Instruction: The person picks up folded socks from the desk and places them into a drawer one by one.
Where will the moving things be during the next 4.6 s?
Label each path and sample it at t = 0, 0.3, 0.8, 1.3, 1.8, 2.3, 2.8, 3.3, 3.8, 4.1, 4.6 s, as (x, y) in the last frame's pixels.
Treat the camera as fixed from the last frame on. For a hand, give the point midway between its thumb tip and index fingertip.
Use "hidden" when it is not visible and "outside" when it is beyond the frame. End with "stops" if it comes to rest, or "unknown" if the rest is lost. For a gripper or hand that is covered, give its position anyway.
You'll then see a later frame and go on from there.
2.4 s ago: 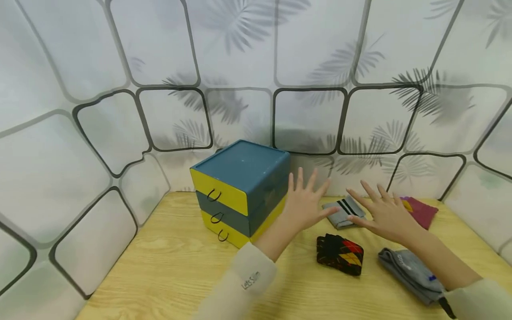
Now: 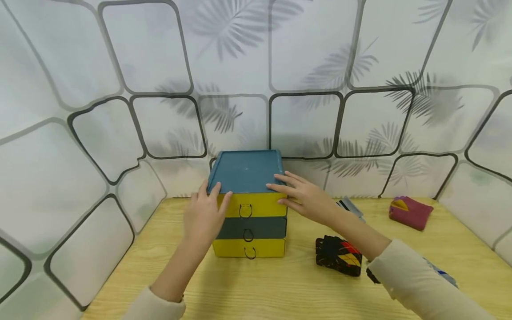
yellow drawer with loop handle: (248, 205) (248, 205) (248, 205) (248, 205) (247, 201) (247, 204) (247, 208) (246, 214) (246, 220) (246, 224) (246, 228)
left hand: (225, 189) (230, 191) (232, 186) (218, 167) stops
right hand: (272, 196) (273, 196) (273, 191) (259, 199) (248, 205) (248, 210) (247, 222) (247, 232) (247, 245) (245, 255) (244, 270)

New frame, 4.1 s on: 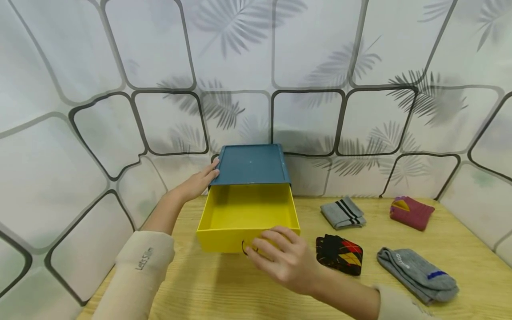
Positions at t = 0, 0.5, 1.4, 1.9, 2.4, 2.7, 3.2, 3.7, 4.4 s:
black argyle socks: (339, 254) (339, 254) (339, 254) (339, 254) (339, 254) (338, 253) (339, 252) (336, 256) (331, 220)
right hand: (248, 250) (247, 265) (252, 267) (320, 209) (331, 240) (337, 246) (340, 241) (341, 245) (342, 208)

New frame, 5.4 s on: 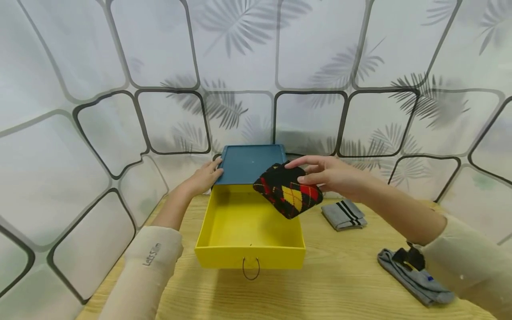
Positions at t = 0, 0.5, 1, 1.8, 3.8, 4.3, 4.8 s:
black argyle socks: (288, 190) (253, 211) (237, 222) (230, 228) stops
right hand: (292, 174) (257, 194) (243, 209) (236, 224) unknown

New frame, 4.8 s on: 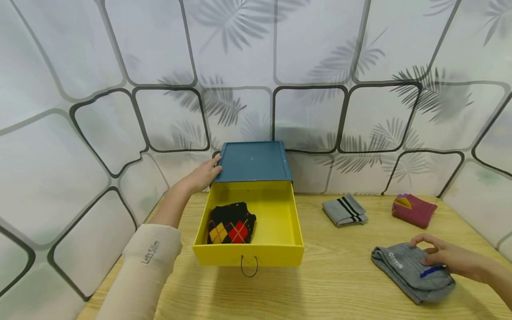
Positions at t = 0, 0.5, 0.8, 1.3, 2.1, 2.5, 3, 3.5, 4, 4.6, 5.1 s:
gray socks with blue mark and white lettering: (414, 271) (407, 261) (401, 243) (383, 207) (325, 184) (290, 199) (268, 213) stops
right hand: (413, 254) (402, 241) (396, 224) (382, 187) (329, 166) (299, 179) (276, 194) (268, 209) (272, 211) (246, 258) (251, 272)

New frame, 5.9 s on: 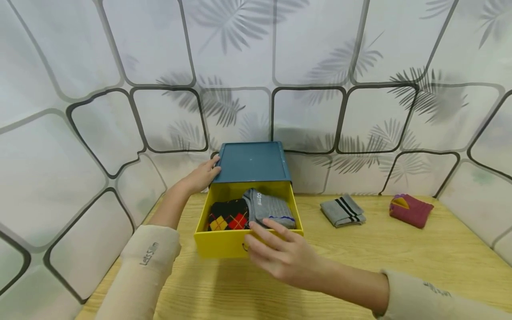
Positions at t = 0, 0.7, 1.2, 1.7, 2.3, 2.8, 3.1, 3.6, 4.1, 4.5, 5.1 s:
yellow drawer with loop handle: (249, 220) (249, 210) (250, 204) (250, 198) (250, 195) stops
blue drawer with loop handle: hidden hidden (249, 220) (249, 220) (249, 220) (249, 220) (252, 217) (251, 223) (252, 230) (252, 236) (250, 246)
right hand: (251, 249) (252, 224) (251, 209) (250, 199) (252, 195) (251, 224) (253, 222) (253, 233) (254, 250) (254, 266) (248, 293)

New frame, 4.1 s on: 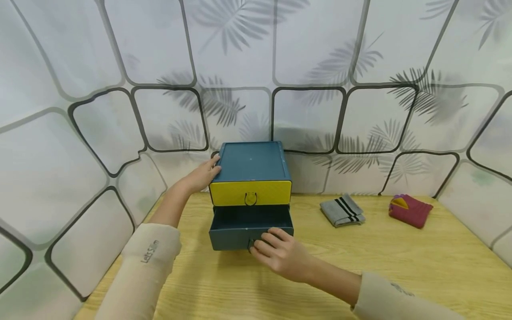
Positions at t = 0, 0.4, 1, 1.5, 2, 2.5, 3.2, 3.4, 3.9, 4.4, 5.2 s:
blue drawer with loop handle: (251, 229) (251, 235) (250, 245) (248, 250) stops
gray socks with black stripes: (342, 210) (342, 210) (342, 210) (342, 210) (342, 210) (342, 210) (343, 218) (343, 222) (344, 226) (346, 226) (349, 224)
right hand: (254, 249) (253, 265) (247, 291) (244, 309) (268, 258) (324, 193) (336, 211) (340, 213) (348, 222) unknown

